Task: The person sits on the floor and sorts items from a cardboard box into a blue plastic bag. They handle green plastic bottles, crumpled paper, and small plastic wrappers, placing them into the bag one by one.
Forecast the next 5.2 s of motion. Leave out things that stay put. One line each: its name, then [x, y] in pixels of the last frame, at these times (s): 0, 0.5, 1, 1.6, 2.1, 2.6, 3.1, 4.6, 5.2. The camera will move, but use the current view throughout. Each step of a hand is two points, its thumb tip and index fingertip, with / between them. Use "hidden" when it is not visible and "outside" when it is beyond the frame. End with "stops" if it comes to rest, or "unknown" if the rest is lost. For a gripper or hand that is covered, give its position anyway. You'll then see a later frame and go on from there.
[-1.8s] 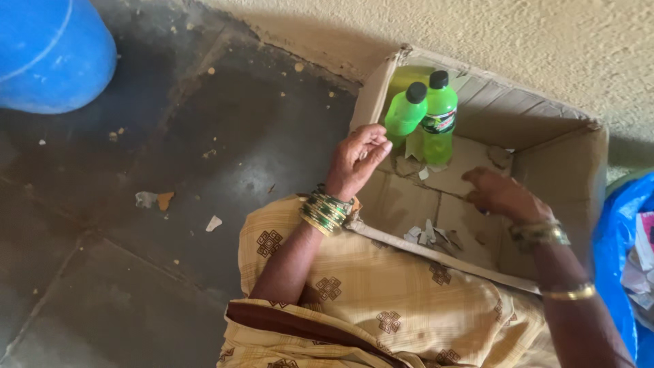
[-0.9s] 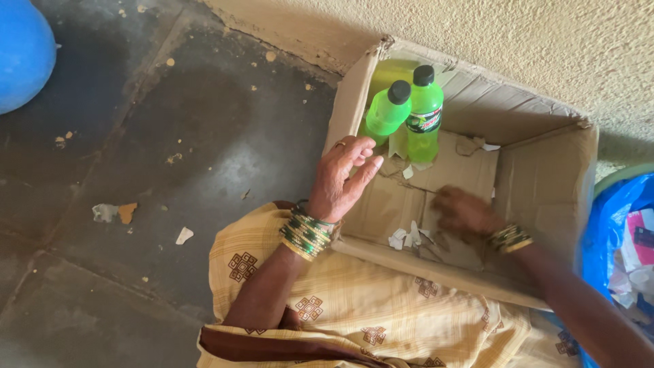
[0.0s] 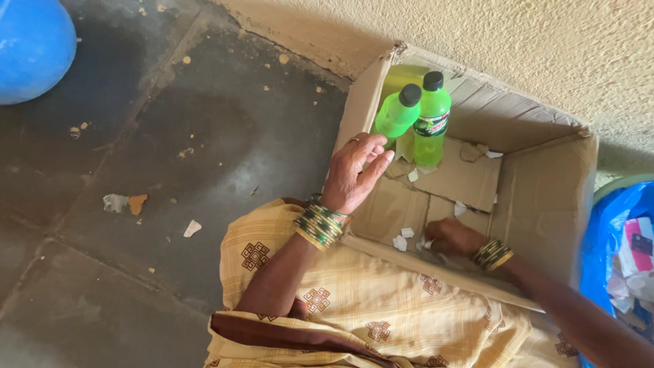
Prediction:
blue plastic bag: [616, 250] [616, 250] [616, 250] [616, 250] [616, 250] [616, 250] [616, 250] outside outside
small bunch of white paper scraps: [427, 244] [544, 198] hidden hidden hidden hidden hidden hidden hidden
handful of brown cardboard scraps: [471, 152] [471, 152] [471, 152] [472, 149] [469, 177] [409, 167] [411, 156] [625, 291] [625, 291]
left hand: [390, 155]/[386, 141] [392, 150]/[388, 139] [391, 148]/[387, 137] [393, 152]/[387, 139] [396, 152]/[389, 138] [398, 154]/[390, 139] [397, 152]/[390, 137] [514, 192]/[496, 165] [594, 229]/[595, 219]
right hand: [437, 242]/[433, 239] [551, 205]/[546, 202] [643, 213]/outside [471, 191]/[459, 153] [465, 178]/[469, 176] [409, 181]/[405, 167] [398, 173]/[398, 150] outside outside

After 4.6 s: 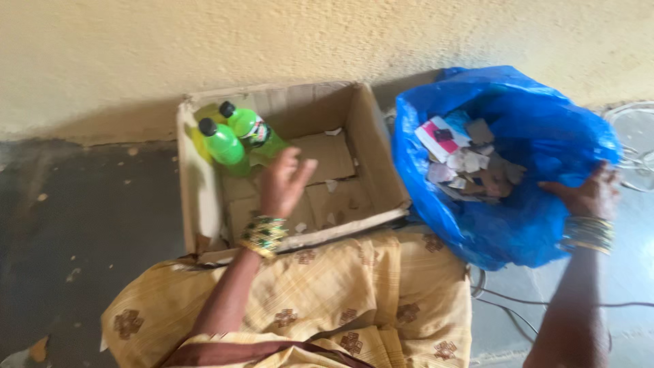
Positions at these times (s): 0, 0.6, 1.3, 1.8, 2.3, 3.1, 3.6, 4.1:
blue plastic bag: [501, 164] [494, 167] [518, 156] [388, 145] [328, 179] [326, 184] [332, 178] [327, 149]
left hand: [313, 164]/[298, 152] [406, 155]/[400, 148] [392, 163]/[388, 154] [328, 207]/[288, 158] [278, 202]/[259, 170] [278, 214]/[276, 179] [272, 203]/[264, 175] [252, 221]/[256, 193]
right hand: [539, 185]/[614, 159] [574, 184]/[575, 187] unknown

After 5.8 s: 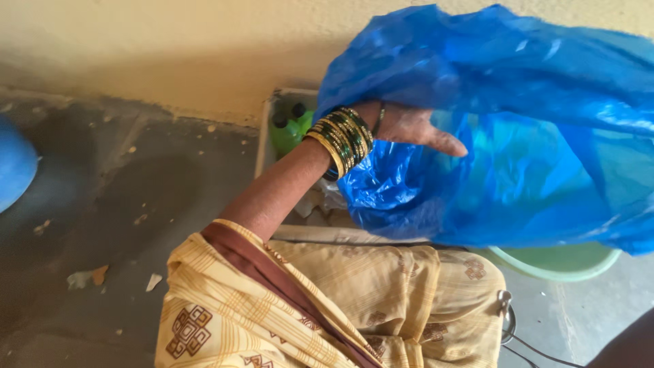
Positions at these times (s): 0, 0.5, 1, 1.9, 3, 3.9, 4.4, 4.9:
blue plastic bag: [490, 138] [560, 200] [544, 209] [535, 196] [546, 217] [541, 210] [543, 197] [529, 181]
left hand: [457, 155]/[453, 104] [547, 196]/[582, 127] [508, 232]/[529, 184] [468, 229]/[496, 182] [508, 193]/[486, 165] [505, 228]/[498, 202] [486, 217]/[487, 181] [288, 138]/[288, 120]

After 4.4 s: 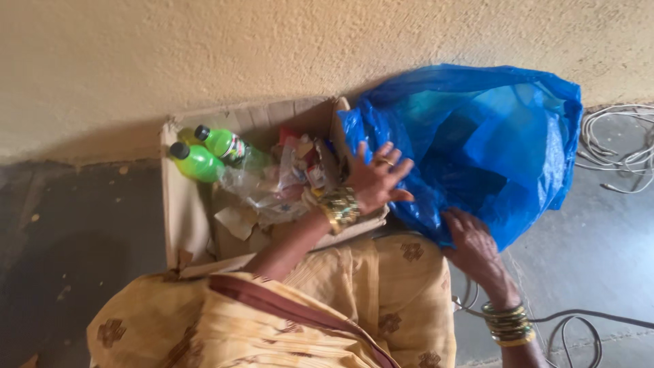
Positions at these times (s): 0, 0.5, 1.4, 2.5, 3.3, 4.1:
blue plastic bag: [470, 153] [454, 142] [454, 142] [454, 142] [454, 142] [490, 150]
plain green plastic bottle: [197, 163] [197, 163] [197, 165] [313, 71] [415, 125] [397, 115]
green plastic bottle with dark label: [231, 149] [231, 149] [218, 138] [374, 64] [455, 144] [420, 133]
left hand: [409, 201]/[404, 163] [183, 184]/[183, 161] [162, 189]/[153, 182] [161, 192]/[154, 188] [158, 198]/[153, 189] [161, 198]/[156, 189]
right hand: [445, 248]/[446, 213] [376, 215]/[378, 183] [193, 162]/[201, 131] [377, 53]/[376, 44] [447, 105]/[450, 103] [403, 181]/[410, 175]

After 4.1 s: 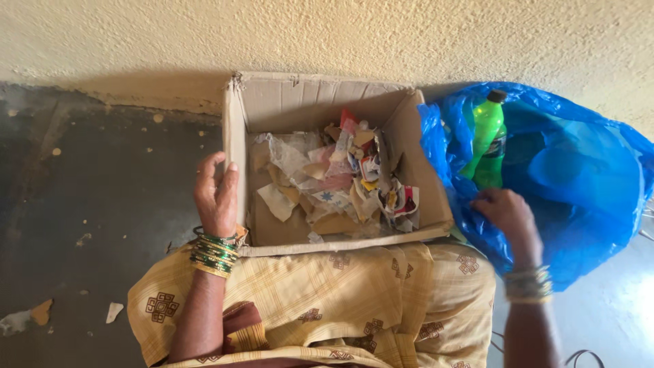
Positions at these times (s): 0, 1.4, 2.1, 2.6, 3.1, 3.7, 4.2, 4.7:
blue plastic bag: [542, 184] [510, 182] [522, 181] stops
translucent bubble wrap piece: hidden hidden hidden hidden hidden [350, 168] [379, 178] [372, 169]
clear wrapper with white and green header: hidden hidden hidden hidden hidden [369, 127] [369, 142] [344, 138]
clear wrapper with red top: [346, 128] [346, 128] [346, 128] [346, 128] [343, 117] [380, 106] [391, 121] [364, 110]
left hand: [232, 169]/[226, 157] [226, 163]/[217, 154] [269, 149]/[256, 140] [292, 141]/[297, 136] [289, 146]/[285, 140] [297, 149]/[291, 141] [365, 164]/[345, 135] [341, 157]/[339, 146]
right hand: [471, 202]/[476, 195] [447, 225]/[454, 205] [492, 209]/[498, 204] [398, 190]/[416, 161] [322, 147]/[342, 114] [383, 151]/[386, 134] [396, 184]/[376, 173] [391, 162]/[388, 151]

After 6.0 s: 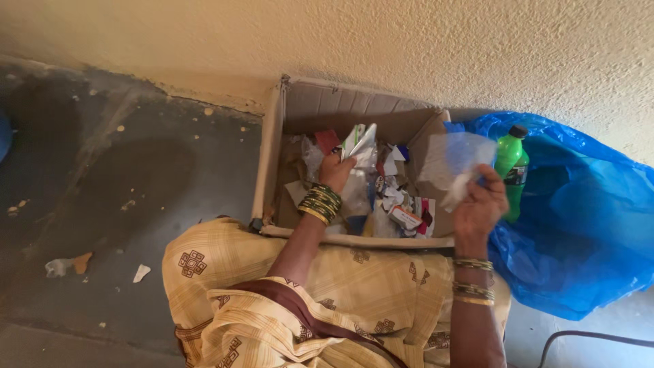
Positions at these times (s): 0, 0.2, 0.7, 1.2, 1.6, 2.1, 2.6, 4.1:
translucent bubble wrap piece: [457, 160] [506, 156] [583, 192] [590, 202] [514, 246] [514, 246] hidden hidden
clear wrapper with white and green header: [359, 151] [363, 155] [363, 164] [363, 160] [371, 153] [395, 165] [488, 190] [509, 205]
left hand: [354, 159]/[353, 160] [357, 163]/[358, 156] [354, 159]/[353, 153] [348, 151]/[349, 162] [353, 147]/[361, 152] [380, 184]/[385, 167] [346, 150]/[351, 151] [310, 138]/[318, 134]
right hand: [471, 184]/[486, 169] [509, 197]/[539, 175] [598, 223]/[606, 220] [610, 241]/[624, 237] [446, 185]/[447, 176] [405, 175]/[409, 169] [520, 185]/[517, 176] [344, 200]/[341, 176]

